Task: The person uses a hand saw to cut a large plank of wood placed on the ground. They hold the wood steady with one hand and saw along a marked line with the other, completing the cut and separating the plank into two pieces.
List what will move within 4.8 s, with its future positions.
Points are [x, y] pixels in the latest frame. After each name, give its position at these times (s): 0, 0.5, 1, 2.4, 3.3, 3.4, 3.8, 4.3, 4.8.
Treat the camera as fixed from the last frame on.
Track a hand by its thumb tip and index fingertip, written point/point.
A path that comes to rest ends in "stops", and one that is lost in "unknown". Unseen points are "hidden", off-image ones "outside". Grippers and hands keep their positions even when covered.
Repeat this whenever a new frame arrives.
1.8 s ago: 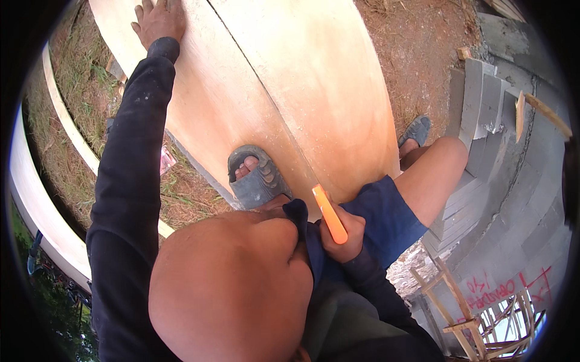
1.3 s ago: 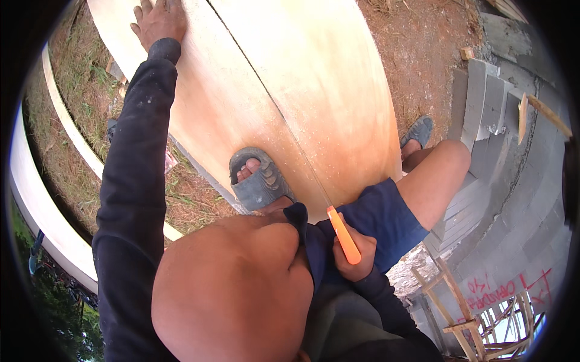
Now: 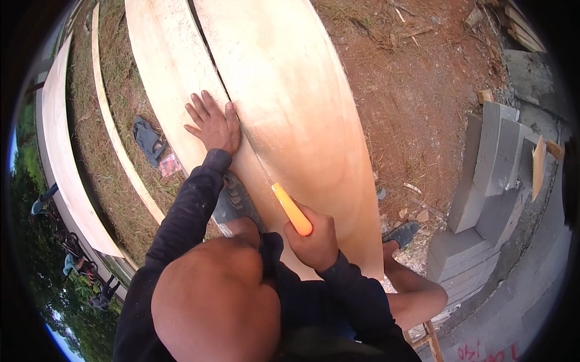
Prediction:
hand saw with orange handle: [275, 187] [283, 163] stops
large plywood sheet: [254, 104] [276, 141] [279, 154] [277, 162] [236, 111] [238, 110] [244, 111] [253, 132] [253, 151]
left hand: [230, 103]/[201, 93] [219, 97]/[196, 87] [224, 99]/[196, 88] [223, 134]/[204, 119] [241, 184]/[221, 170] [239, 190]/[214, 180] [223, 221]/[203, 219] [214, 197]/[197, 196] [193, 153]/[176, 156]
right hand: [287, 223]/[288, 195] [312, 197]/[308, 193] [327, 242]/[330, 208] [347, 282]/[328, 282] [328, 287]/[329, 282] [329, 287]/[331, 282] [329, 292]/[330, 288] [329, 286]/[331, 281] [321, 264]/[324, 258]

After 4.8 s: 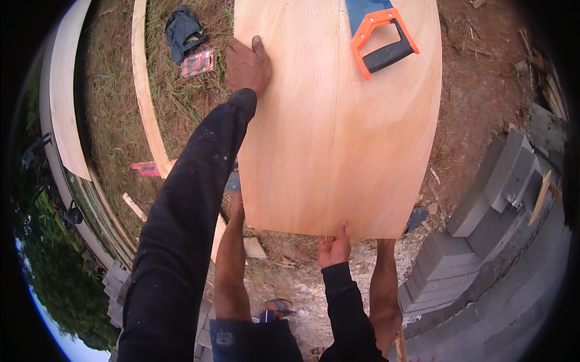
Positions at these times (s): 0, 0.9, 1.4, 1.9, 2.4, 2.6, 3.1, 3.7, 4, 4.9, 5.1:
hand saw with orange handle: [374, 20] [374, 20] [374, 20] [348, 54] [328, 60] [335, 112] [345, 66] [340, 117] [317, 105] [337, 110] [342, 61]
large plywood sheet: [331, 63] [337, 29] [321, 13] outside outside outside outside outside outside stops
left hand: [258, 38]/[228, 39] [266, 13]/[233, 12] [256, 20]/[227, 20] [263, 32]/[232, 29] [329, 7]/outside [324, 31]/outside stops
right hand: [344, 221]/[343, 218] [352, 197]/[343, 207] [388, 76]/[404, 66] [367, 22]/[362, 23] [353, 20]/[367, 6] [374, 67]/[390, 34] [363, 42]/[373, 18] [361, 47]/[375, 17] [333, 62]/[357, 31] [360, 50]/[377, 21] [358, 32]/[370, 10]

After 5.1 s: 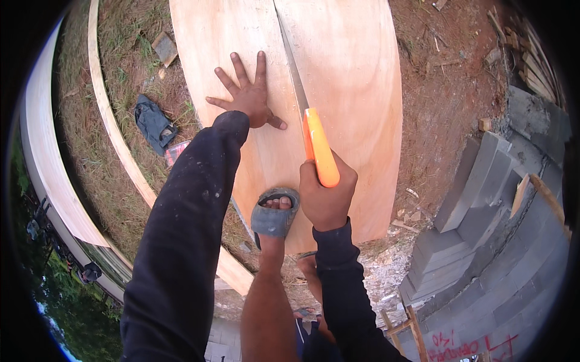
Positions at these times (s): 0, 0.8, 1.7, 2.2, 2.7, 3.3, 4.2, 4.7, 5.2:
hand saw with orange handle: [308, 110] [306, 134] [309, 149] [303, 79] [299, 84] [312, 177] [303, 116] [340, 180] [377, 189]
right hand: [310, 175]/[320, 136] [307, 174]/[315, 141] [309, 181]/[316, 149] [302, 139]/[310, 109] [304, 137]/[307, 120] [308, 201]/[316, 172] [304, 159]/[304, 148] [340, 244]/[339, 232] [357, 230]/[377, 214]

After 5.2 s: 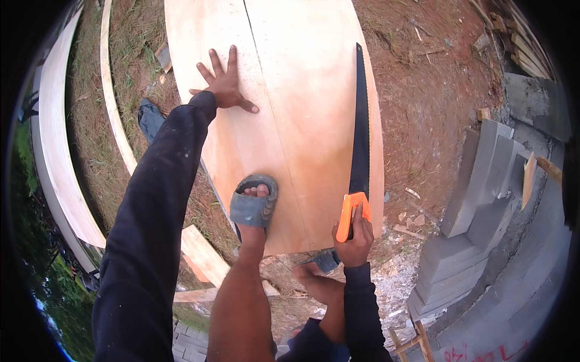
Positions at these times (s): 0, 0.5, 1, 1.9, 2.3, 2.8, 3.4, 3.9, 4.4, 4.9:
hand saw with orange handle: [360, 172] [394, 223] [403, 234] [307, 203] [336, 195] [371, 184] [304, 202] [294, 196] [272, 124] [261, 50]
large plywood sheet: [272, 68] [267, 78] [274, 89] [276, 90] [269, 80] [275, 75] [268, 82] [269, 82] [269, 82] [265, 75]
left hand: [257, 111]/[234, 49] [225, 145]/[195, 139] [234, 147]/[223, 140] [281, 153]/[233, 107] [283, 158]/[233, 110] [286, 145]/[235, 99] [265, 129]/[240, 109] unknown
right hand: [343, 222]/[362, 201] [381, 251]/[398, 237] [387, 260]/[388, 256] [310, 239]/[318, 214] [347, 263]/[349, 271] [376, 226]/[378, 211] [309, 232]/[315, 215] [300, 225]/[306, 208] [280, 159]/[283, 149] [267, 80]/[269, 83]

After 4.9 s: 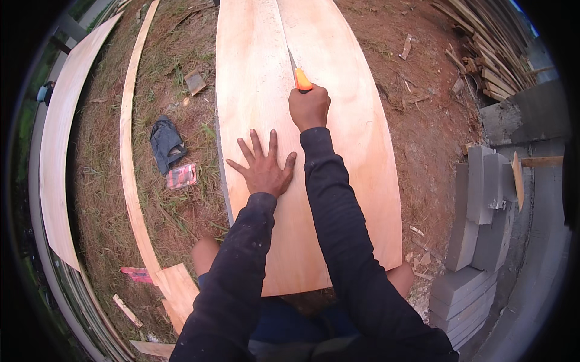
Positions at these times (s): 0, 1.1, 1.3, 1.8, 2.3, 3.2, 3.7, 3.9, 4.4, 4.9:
hand saw with orange handle: [297, 71] [293, 74] [296, 96] [294, 81] [301, 68] [309, 175] [317, 205] [296, 85] [299, 115] [310, 166]
large plywood sheet: [290, 100] [283, 101] [277, 105] [285, 107] [294, 109] hidden hidden [303, 98] [295, 107] [292, 110]
right hand: [298, 96]/[298, 100] [303, 90]/[304, 98] [305, 119]/[305, 121] [305, 100]/[306, 104] [295, 89]/[299, 94] [309, 196]/[311, 182] [317, 226]/[319, 212] [296, 117]/[297, 119] [304, 148]/[303, 148] [312, 192]/[311, 186]

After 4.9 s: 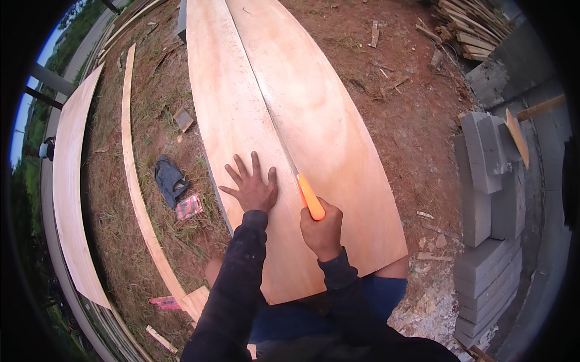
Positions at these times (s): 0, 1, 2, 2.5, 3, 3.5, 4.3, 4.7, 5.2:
hand saw with orange handle: [298, 176] [311, 216] [274, 123] [276, 104] [280, 104] [289, 155] [283, 138] [282, 119] [288, 144]
right hand: [304, 199]/[304, 194] [315, 232]/[314, 219] [284, 151]/[286, 152] [281, 134]/[284, 136] [282, 131]/[285, 133] [301, 187]/[302, 185] [292, 170]/[294, 170] [289, 154]/[292, 158] [302, 179]/[304, 179]

